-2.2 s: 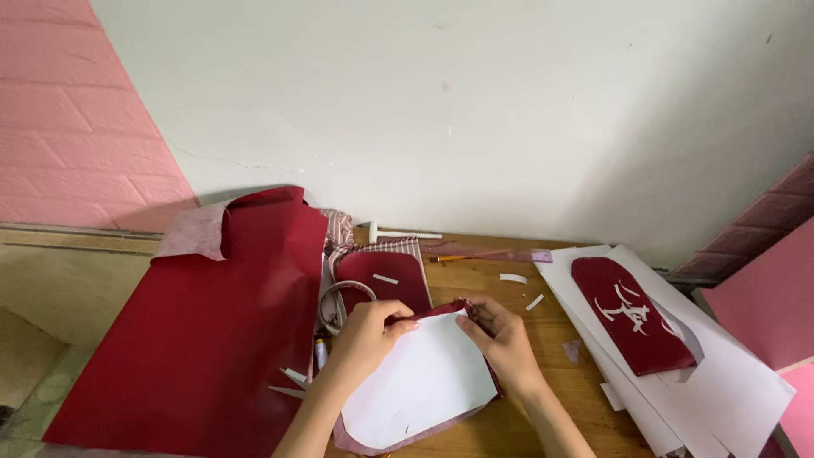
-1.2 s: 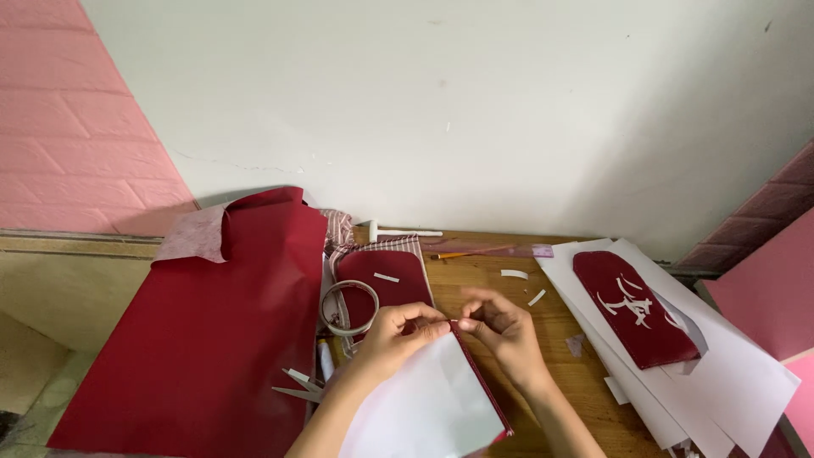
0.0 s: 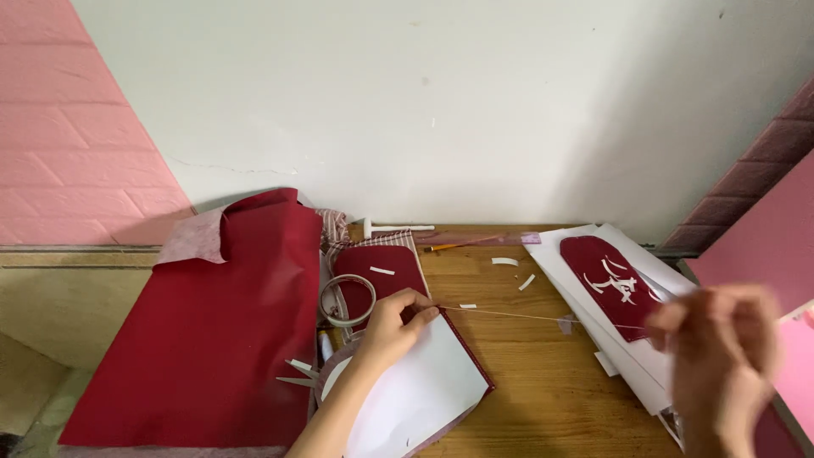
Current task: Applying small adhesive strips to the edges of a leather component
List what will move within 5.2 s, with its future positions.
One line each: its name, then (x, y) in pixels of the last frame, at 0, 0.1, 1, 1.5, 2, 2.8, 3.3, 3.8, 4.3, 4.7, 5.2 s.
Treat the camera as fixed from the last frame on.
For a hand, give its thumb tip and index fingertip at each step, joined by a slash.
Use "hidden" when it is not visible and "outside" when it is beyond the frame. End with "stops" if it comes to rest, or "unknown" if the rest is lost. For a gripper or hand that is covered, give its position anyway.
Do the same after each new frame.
red leather panel with white backing: (407, 382) (407, 382) (416, 387) (422, 368) stops
sewing needle with thread: (598, 323) (560, 320) (468, 311) hidden hidden hidden hidden hidden hidden hidden (484, 289)
left hand: (437, 310)/(434, 310) (439, 309)/(433, 308) (432, 333)/(430, 311) (428, 323)/(432, 314) (421, 336)/(437, 321) (460, 316)/(463, 309) (453, 301)/(460, 297) (453, 302)/(461, 294) (453, 303)/(460, 294) (454, 300)/(458, 298) (463, 308)/(464, 306)
right hand: (716, 290)/(708, 307) (593, 287)/(598, 270) (453, 314)/(462, 327) (452, 320)/(461, 316) (470, 330)/(463, 318) (466, 307)/(464, 309) (467, 301)/(471, 297) (468, 305)/(472, 302) (465, 305)/(471, 308) (464, 304)/(468, 316) (492, 289)/(476, 277)

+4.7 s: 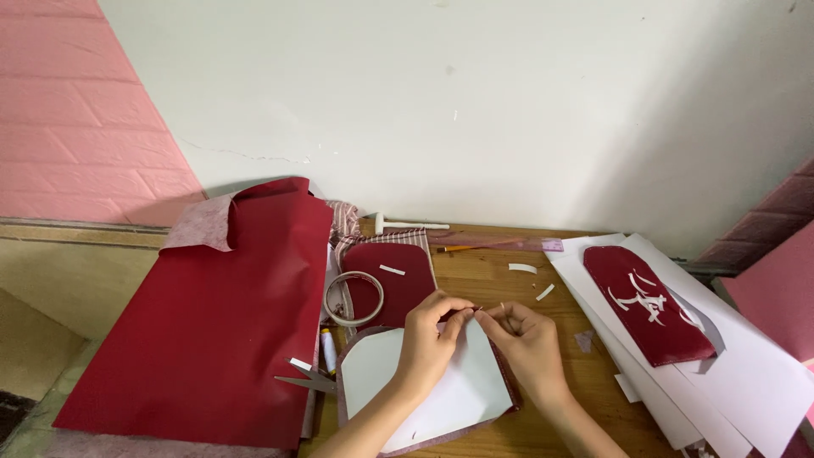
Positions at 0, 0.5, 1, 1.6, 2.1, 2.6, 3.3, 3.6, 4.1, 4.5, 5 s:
red leather panel with white backing: (427, 379) (431, 384) (426, 381) (426, 382) (422, 383) (425, 381) (429, 383) (409, 364) (392, 344) (416, 367) (403, 382)
sewing needle with thread: hidden (503, 301) (485, 314) (481, 312) hidden hidden hidden (513, 312) (504, 315) (496, 318) (558, 288)
left hand: (469, 311)/(474, 309) (478, 320)/(480, 318) (469, 311)/(471, 310) (469, 311)/(472, 311) (472, 319)/(468, 326) (478, 320)/(473, 316) (486, 320)/(486, 320) (472, 299)/(473, 298) (459, 283)/(459, 292) (489, 321)/(491, 318) (479, 332)/(477, 328)
right hand: (480, 315)/(483, 328) (511, 302)/(494, 287) (485, 322)/(483, 319) (486, 325)/(482, 317) (488, 327)/(483, 326) (485, 321)/(484, 321) (512, 303)/(499, 278) (519, 323)/(511, 337) (569, 380)/(588, 412) (500, 309)/(491, 315) (661, 253)/(642, 255)

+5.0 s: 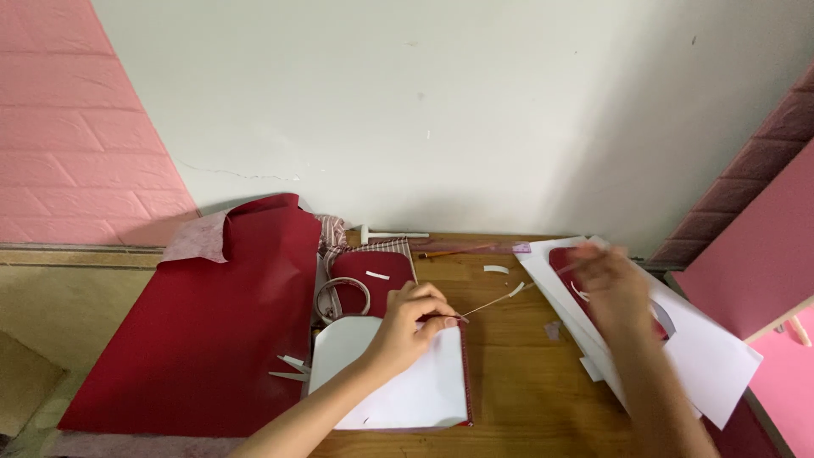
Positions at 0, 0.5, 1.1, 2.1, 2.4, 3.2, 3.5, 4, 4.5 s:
red leather panel with white backing: (390, 373) (404, 367) (412, 341) (400, 357) (400, 358) stops
sewing needle with thread: (528, 285) (495, 336) (494, 309) (473, 309) (474, 311) (476, 315) stops
left hand: (457, 324)/(455, 320) (465, 322)/(465, 324) (379, 220)/(407, 213) (463, 313)/(466, 312) (461, 314)/(466, 315) (463, 317)/(468, 319) (462, 320)/(469, 319) (463, 319)/(467, 319) (470, 322)/(472, 321)
right hand: (612, 248)/(596, 251) (570, 284)/(566, 287) (474, 312)/(480, 318) (478, 308)/(471, 307) (480, 307)/(474, 309) (490, 313)/(476, 314) (481, 314)/(476, 318) stops

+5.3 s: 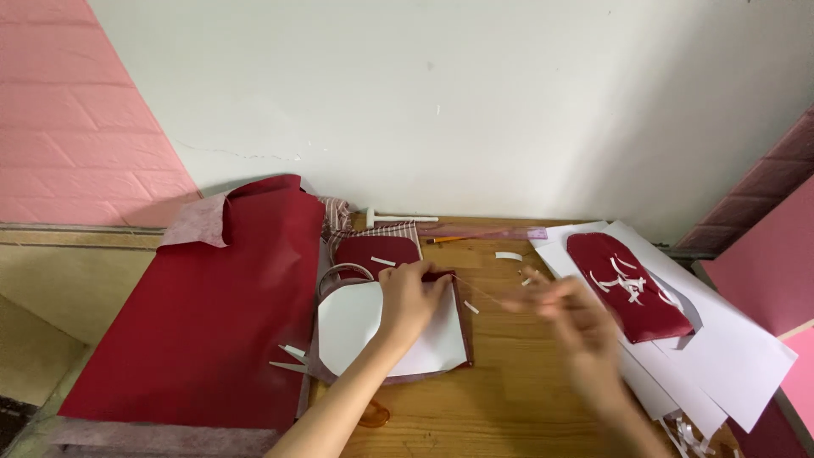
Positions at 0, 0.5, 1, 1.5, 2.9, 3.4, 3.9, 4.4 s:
red leather panel with white backing: (392, 328) (397, 335) (397, 335) (399, 337) stops
sewing needle with thread: (502, 300) (476, 296) (456, 293) (458, 292) (462, 288) (471, 287) (525, 275) (557, 286)
left hand: (448, 276)/(445, 282) (452, 290)/(450, 285) (451, 285)/(448, 282) (451, 291)/(449, 284) (453, 291)/(455, 286) (462, 295)/(458, 279) (467, 304)/(463, 283) (459, 297)/(462, 295)
right hand: (541, 307)/(541, 311) (576, 280)/(575, 242) (460, 301)/(459, 293) (461, 299)/(461, 295) (463, 294)/(468, 308) (480, 286)/(471, 293) (568, 249)/(565, 256) (677, 245)/(676, 248)

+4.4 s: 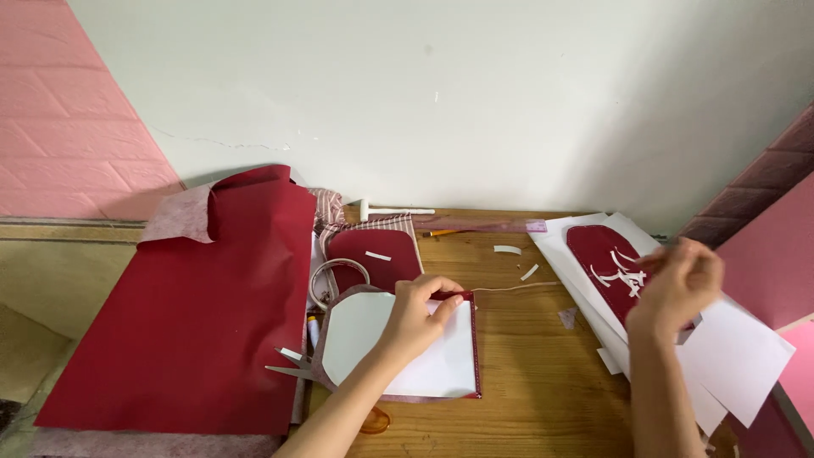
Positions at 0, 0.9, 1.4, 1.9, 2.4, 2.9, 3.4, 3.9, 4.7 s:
sewing needle with thread: (560, 284) (478, 293) (482, 297) (485, 299) (484, 316) (480, 309) (483, 309) (492, 303) (479, 305)
left hand: (460, 297)/(463, 295) (462, 300)/(469, 298) (465, 304)/(472, 301) (468, 308)/(475, 303) (472, 319)/(480, 314) (473, 313)/(477, 308) (474, 317)/(479, 310) (469, 301)/(470, 297) (464, 297)/(460, 294)
right hand: (684, 243)/(683, 246) (482, 294)/(479, 295) (480, 298)/(479, 300) (482, 299)/(481, 299) (486, 311)/(484, 316) (480, 312)/(481, 312) (481, 309)/(479, 310) (469, 308)/(473, 296) (471, 296)/(472, 295)

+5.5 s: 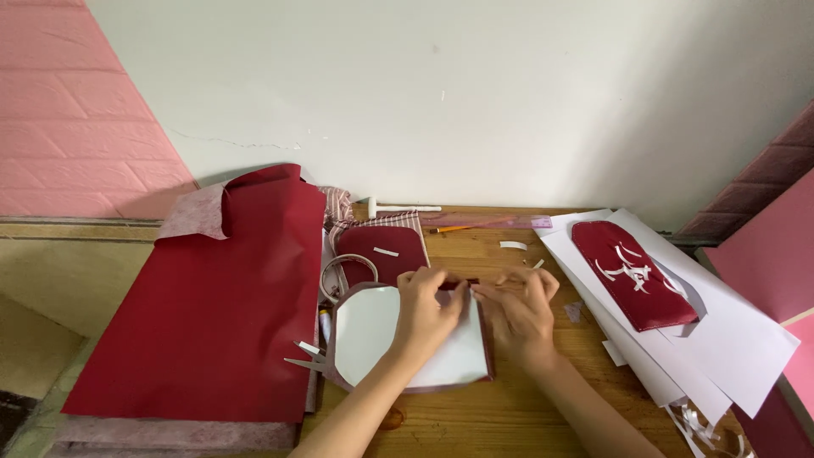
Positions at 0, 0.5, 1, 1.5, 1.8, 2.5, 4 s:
sewing needle with thread: (477, 291) (578, 251) (466, 285) (468, 285) (467, 283) (477, 283) (580, 250)
left hand: (466, 283)/(460, 282) (443, 272)/(444, 276) (451, 277)/(451, 276) (459, 285)/(459, 279) (460, 283)/(460, 279) (468, 292)/(470, 289) (458, 286)/(462, 274)
right hand: (482, 288)/(483, 289) (684, 235)/(671, 237) (468, 298)/(465, 286) (470, 297)/(469, 288) (472, 298)/(469, 289) (479, 294)/(477, 293) (655, 237)/(652, 239)

